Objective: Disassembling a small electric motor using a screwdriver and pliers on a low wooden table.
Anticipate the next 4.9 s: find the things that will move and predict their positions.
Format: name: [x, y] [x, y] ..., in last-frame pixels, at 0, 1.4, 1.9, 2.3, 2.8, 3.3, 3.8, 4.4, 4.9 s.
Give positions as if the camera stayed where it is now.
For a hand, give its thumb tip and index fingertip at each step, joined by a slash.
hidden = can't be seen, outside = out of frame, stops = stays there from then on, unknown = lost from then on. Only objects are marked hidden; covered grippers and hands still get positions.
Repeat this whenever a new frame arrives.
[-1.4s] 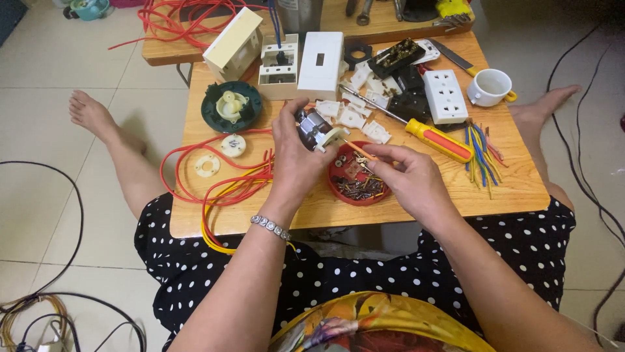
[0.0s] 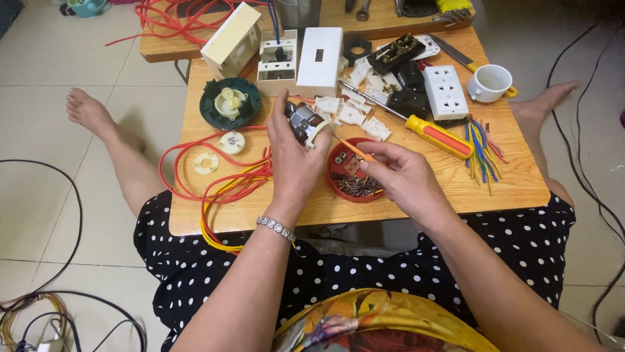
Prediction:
small metal electric motor: [304, 122] [311, 125] [313, 126] [315, 128] [314, 127] [287, 126] [279, 127] [283, 125] [307, 128]
thin orange screwdriver: [361, 154] [364, 153] [365, 157] [365, 156] [364, 159] [378, 171] [371, 171] [368, 168] [385, 136]
round cream plastic motor cap: [319, 132] [328, 134] [330, 136] [332, 138] [330, 137] [308, 131] [300, 132] [304, 130] [326, 138]
left hand: [327, 128]/[283, 90] [334, 132]/[294, 92] [336, 135]/[296, 93] [340, 134]/[299, 94] [339, 134]/[298, 96] [313, 117]/[271, 103] [301, 116]/[264, 111] [307, 115]/[270, 108] [336, 121]/[300, 106]
right hand: [364, 168]/[361, 147] [370, 172]/[366, 154] [369, 174]/[366, 157] [369, 174]/[366, 156] [369, 177]/[366, 160] [381, 180]/[379, 170] [376, 181]/[375, 172] [377, 178]/[374, 167] [365, 144]/[366, 138]

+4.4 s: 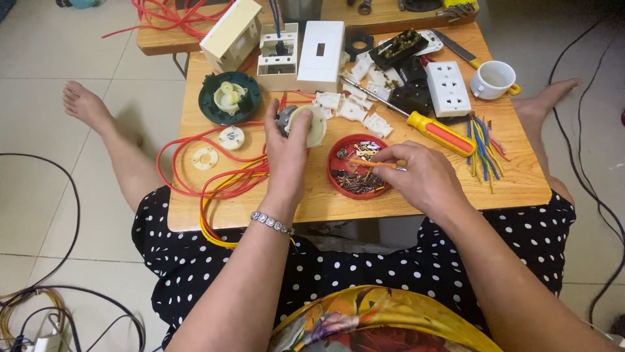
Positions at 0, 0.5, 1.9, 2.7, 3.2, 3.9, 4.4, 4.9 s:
small metal electric motor: [287, 119] [312, 123] [314, 134] [335, 126] [334, 130] [334, 130] [334, 130] [318, 113]
thin orange screwdriver: [372, 164] [390, 132] [454, 115] [439, 122] [414, 110] [393, 120] [396, 124] [409, 146]
round cream plastic motor cap: [308, 125] [330, 133] [420, 126] [404, 134] [379, 127] [258, 122] [263, 129] [263, 129]
left hand: [311, 109]/[273, 102] [340, 116]/[303, 100] [305, 106]/[288, 114] [339, 145]/[332, 110] [368, 126]/[351, 94] [257, 126]/[243, 105] [355, 133]/[324, 103] [343, 109]/[316, 96]
right hand: [380, 174]/[378, 163] [370, 140]/[370, 134] [435, 127]/[440, 128] [423, 134]/[427, 133] [400, 127]/[400, 128] [383, 134]/[381, 136] [386, 137]/[383, 137] [395, 157]/[399, 151]

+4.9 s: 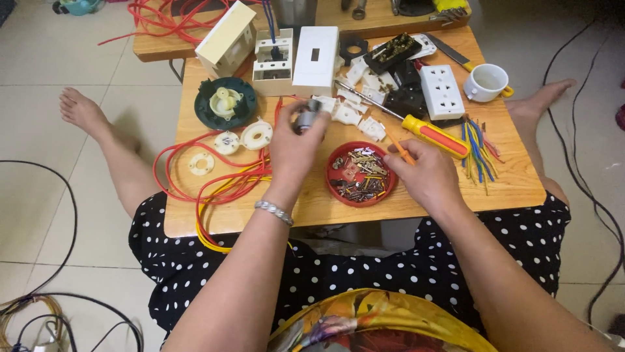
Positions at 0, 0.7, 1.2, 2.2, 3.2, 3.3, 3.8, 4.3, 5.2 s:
small metal electric motor: [308, 118] [309, 128] [304, 123] [311, 127] [310, 128] [310, 129] [307, 125] [310, 125] [308, 131]
thin orange screwdriver: [400, 149] [342, 142] [347, 142] [338, 140] [336, 145] [341, 148] [338, 145] [339, 147] [342, 151]
left hand: [334, 114]/[307, 101] [283, 102]/[306, 114] [272, 106]/[306, 116] [295, 96]/[301, 108] [311, 100]/[299, 105] [312, 101]/[300, 106] [277, 94]/[293, 104] [285, 96]/[297, 103] [295, 110]/[295, 108]
right hand: [387, 160]/[391, 154] [355, 160]/[344, 143] [356, 156]/[346, 147] [350, 152]/[338, 145] [343, 164]/[337, 148] [342, 165]/[337, 144] [345, 158]/[341, 143] [348, 158]/[343, 149] [349, 164]/[346, 148]

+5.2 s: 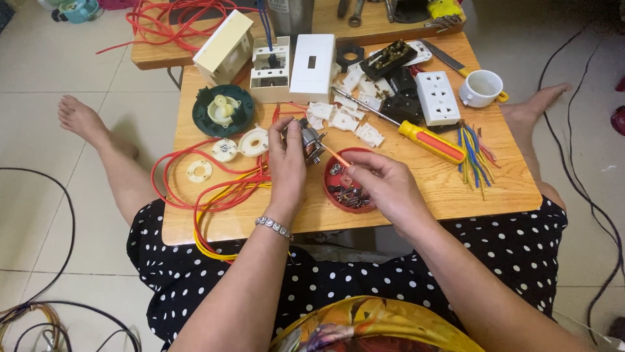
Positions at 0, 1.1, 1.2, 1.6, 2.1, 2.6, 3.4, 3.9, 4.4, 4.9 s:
thin orange screwdriver: [342, 160] [344, 160] [344, 161] [347, 163] [346, 164] [349, 163] [352, 165] [355, 168] stops
left hand: [294, 120]/[294, 117] [293, 126]/[295, 125] [293, 127]/[295, 125] [294, 128]/[298, 125] [298, 129]/[301, 126] [298, 131]/[301, 127] [303, 133]/[303, 126] stops
right hand: [349, 173]/[345, 157] [351, 175]/[347, 159] [357, 173]/[348, 165] [359, 174]/[349, 167] [357, 179]/[352, 167] [358, 179]/[354, 163] [359, 183]/[356, 166] [356, 184]/[352, 163] [354, 186]/[352, 167] [361, 186]/[354, 166]

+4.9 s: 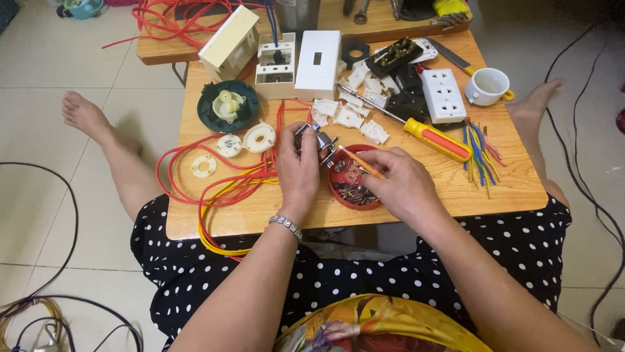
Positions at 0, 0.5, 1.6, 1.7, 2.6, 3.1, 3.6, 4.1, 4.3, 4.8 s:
thin orange screwdriver: [362, 162] [355, 131] [361, 156] [355, 162] [352, 162] [351, 162] [352, 162] [352, 163] [351, 161] [361, 155]
right hand: [365, 181]/[359, 161] [342, 148]/[343, 149] [365, 172]/[359, 154] [366, 180]/[359, 163] [364, 174]/[357, 165] [356, 175]/[354, 162] [363, 171]/[354, 164] [356, 182]/[355, 161] [361, 172]/[357, 165] [360, 166]/[358, 161]

